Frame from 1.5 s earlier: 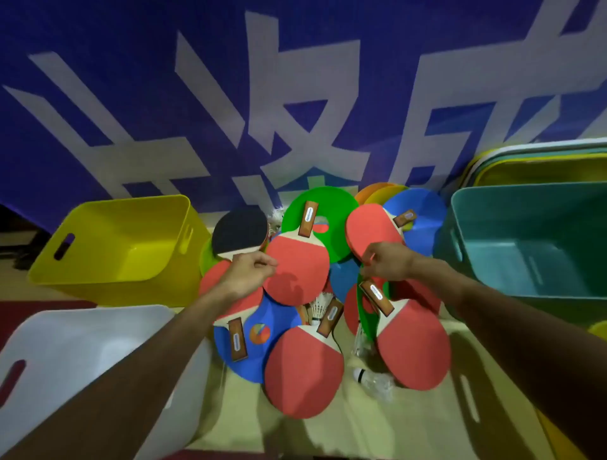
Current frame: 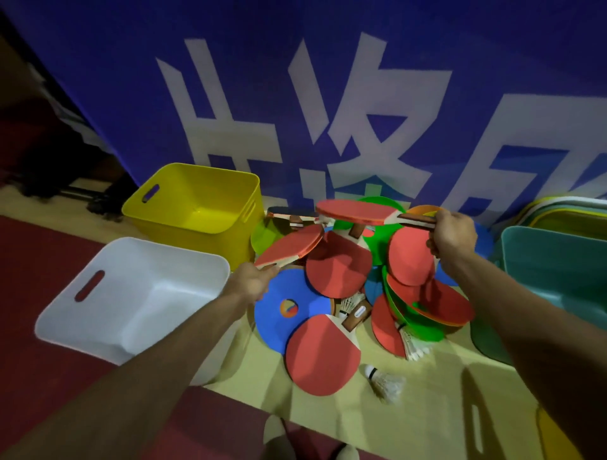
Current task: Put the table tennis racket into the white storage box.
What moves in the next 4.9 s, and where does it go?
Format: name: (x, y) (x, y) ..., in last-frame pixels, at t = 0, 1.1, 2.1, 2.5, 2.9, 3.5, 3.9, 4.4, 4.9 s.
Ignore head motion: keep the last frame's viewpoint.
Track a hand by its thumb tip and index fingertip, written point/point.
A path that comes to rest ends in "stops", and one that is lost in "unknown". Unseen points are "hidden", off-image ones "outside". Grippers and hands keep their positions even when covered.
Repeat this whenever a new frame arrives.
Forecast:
red table tennis racket: (289, 248) (126, 298) (152, 320) (114, 321) (114, 321) (114, 321) hidden hidden hidden
red table tennis racket: (360, 212) (162, 243) (183, 315) (188, 328) (196, 334) (190, 329) stops
left hand: (277, 263)/(268, 284) (91, 270)/(78, 284) (138, 296)/(150, 295) (96, 277)/(112, 270) (88, 280)/(98, 272) (135, 256)/(143, 249) (212, 240)/(216, 235) (275, 231)/(283, 226) (285, 254)/(278, 254)
right hand: (444, 217)/(428, 227) (214, 199)/(208, 211) (164, 252)/(167, 247) (132, 285)/(140, 279) (138, 293)/(149, 279) (170, 256)/(174, 250) (279, 247)/(280, 245) (353, 230)/(359, 230) (350, 225)/(365, 227)

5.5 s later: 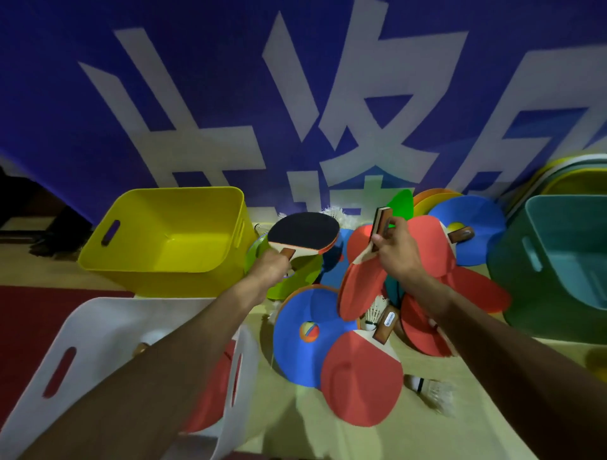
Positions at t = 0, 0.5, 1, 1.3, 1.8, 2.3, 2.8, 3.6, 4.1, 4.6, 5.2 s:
black-faced table tennis racket: (303, 233) (192, 236) (78, 392) (120, 407) (147, 424) (133, 458) (133, 458) (133, 458) hidden hidden hidden
red table tennis racket: (362, 281) (266, 257) (129, 318) (111, 354) (146, 386) (156, 403) (179, 400) (185, 379) stops
red table tennis racket: (362, 375) (362, 375) (362, 375) (362, 375) (362, 375) (362, 375) (362, 375) (362, 375) (362, 375) (359, 374) (350, 372)
left hand: (290, 257)/(290, 263) (158, 249)/(162, 274) (13, 357)/(2, 397) (85, 365)/(85, 390) (148, 396)/(136, 401) (77, 369)/(102, 359) (48, 377)/(57, 372) (201, 316)/(199, 313) (313, 314)/(322, 313) (344, 320)/(356, 317) (321, 299)/(332, 292)
right hand: (374, 234)/(380, 223) (271, 186)/(274, 167) (87, 241)/(78, 217) (73, 284)/(64, 254) (127, 319)/(118, 294) (117, 360)/(112, 351) (134, 360)/(140, 346) (269, 307)/(263, 294) (397, 332)/(389, 332) (378, 331)/(382, 341) (353, 323)/(360, 326)

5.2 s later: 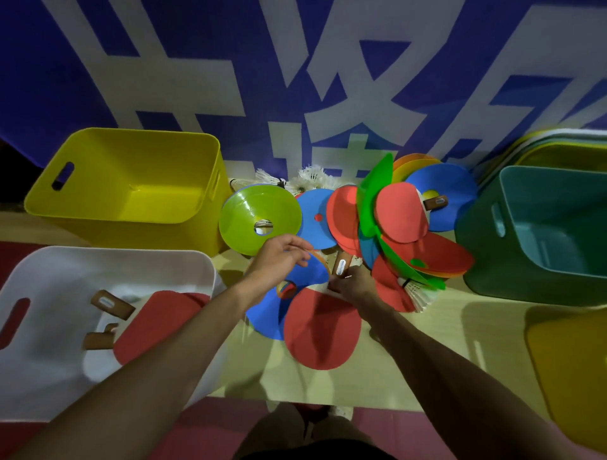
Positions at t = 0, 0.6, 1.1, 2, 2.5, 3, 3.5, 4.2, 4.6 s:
red table tennis racket: (322, 324) (392, 259) (463, 230) (457, 215) (452, 213) (423, 221) (305, 223) (94, 317) (125, 341)
red table tennis racket: (402, 212) (402, 212) (402, 212) (392, 227) (400, 195) (359, 186) (247, 194) (109, 323) (141, 344)
left hand: (301, 254)/(311, 248) (342, 207)/(357, 202) (421, 184)/(432, 186) (436, 197)/(423, 198) (427, 147)/(409, 145) (362, 102)/(346, 131) (182, 112)/(196, 132) (2, 293)/(27, 305) (78, 323)/(82, 330)
right hand: (328, 280)/(335, 283) (434, 215)/(433, 203) (513, 182)/(518, 164) (504, 176)/(510, 158) (502, 166)/(506, 148) (451, 160)/(448, 144) (324, 150)/(324, 122) (62, 238)/(4, 202) (107, 273)/(54, 247)

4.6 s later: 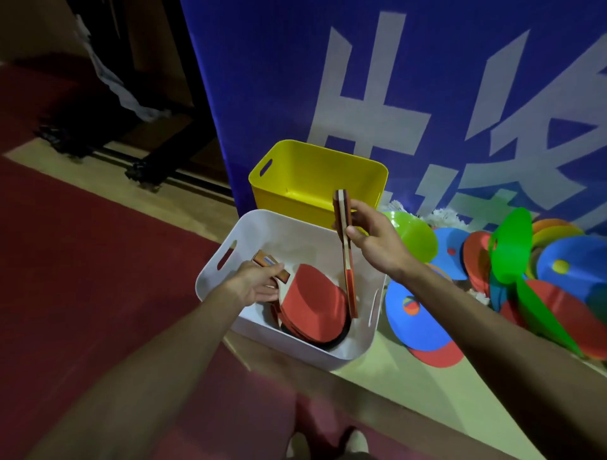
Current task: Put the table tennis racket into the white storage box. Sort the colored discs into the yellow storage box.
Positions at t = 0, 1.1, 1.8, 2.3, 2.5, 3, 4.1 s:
red table tennis racket: (349, 283) (314, 316) (313, 309) stops
red table tennis racket: (311, 302) (279, 310) hidden hidden hidden hidden hidden
blue disc cone: (416, 310) (416, 310) (416, 310) (416, 310) (416, 310) (416, 310) (472, 296)
orange disc cone: hidden hidden hidden hidden hidden (485, 291) (445, 302)
left hand: (287, 266)/(280, 275) (240, 254)/(244, 252) (261, 236)/(267, 230) (356, 232)/(365, 228) (399, 247)/(411, 246) (450, 284)/(465, 284) (419, 278)/(420, 274)
right hand: (350, 231)/(333, 202) (284, 266)/(283, 256) (307, 253)/(302, 243) (401, 256)/(393, 244) (446, 277)/(441, 267) (517, 317)/(507, 310) (493, 272)/(485, 266)

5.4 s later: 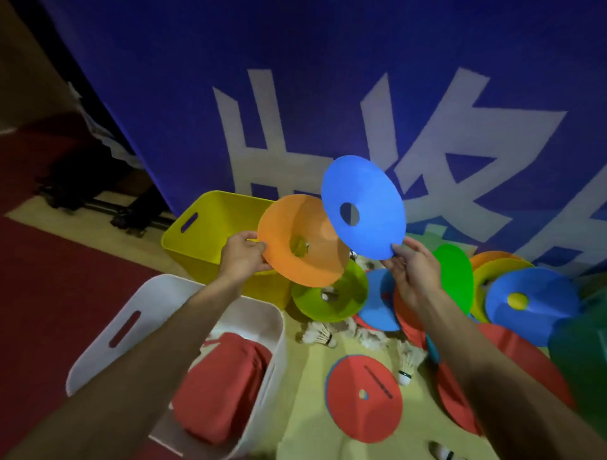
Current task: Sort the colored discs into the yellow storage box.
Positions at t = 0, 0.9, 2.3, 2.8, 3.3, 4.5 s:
blue disc cone: (361, 208) (272, 223) (257, 255) stops
orange disc cone: (302, 242) (241, 253) hidden hidden hidden hidden
lime-green disc cone: (330, 292) (330, 292) (330, 292) (335, 290) (383, 280) (392, 225)
blue disc cone: hidden hidden hidden (309, 253) (324, 292) (338, 279)
left hand: (263, 243)/(262, 236) (226, 238)/(232, 229) (305, 274)/(317, 270) (294, 278)/(306, 272) (325, 270)/(327, 258) (323, 242)/(322, 238)
right hand: (391, 248)/(397, 239) (294, 232)/(303, 227) (358, 303)/(359, 319) (360, 303)/(366, 309) (417, 276)/(419, 274) (423, 252)/(418, 249)

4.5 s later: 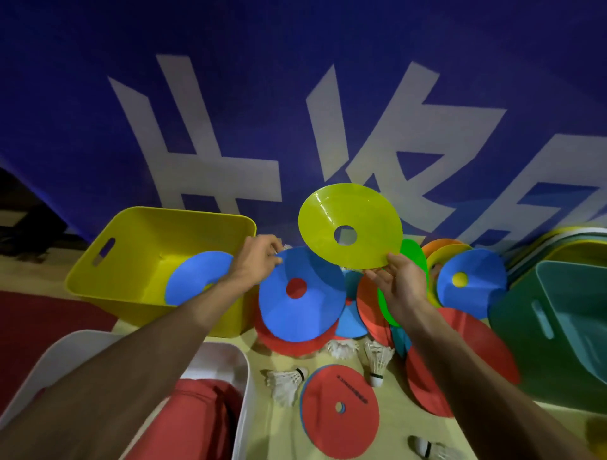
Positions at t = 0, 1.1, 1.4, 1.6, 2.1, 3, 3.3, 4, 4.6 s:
lime-green disc cone: (349, 228) (242, 222) (227, 235) (201, 282) stops
blue disc cone: (301, 294) (201, 279) (198, 264) stops
red disc cone: (296, 343) (296, 343) (296, 343) (296, 343) (296, 343) (298, 324) (333, 282) (456, 258) (432, 246)
green disc cone: (410, 261) (410, 261) (410, 261) (410, 261) (410, 261) (410, 261) (410, 261) (396, 305) (368, 265)
left hand: (279, 257)/(277, 252) (151, 266)/(153, 253) (127, 253)/(135, 236) (133, 248)/(143, 235) (229, 270)/(243, 263) (268, 293)/(284, 289) (271, 268)/(282, 256) (387, 292)/(372, 284) (343, 265)/(342, 265)
right hand: (386, 256)/(381, 254) (247, 245)/(258, 239) (228, 252)/(242, 250) (232, 262)/(234, 263) (321, 305)/(328, 311) (334, 323)/(336, 319) (382, 297)/(381, 295) (493, 296)/(501, 286) (464, 284)/(473, 277)

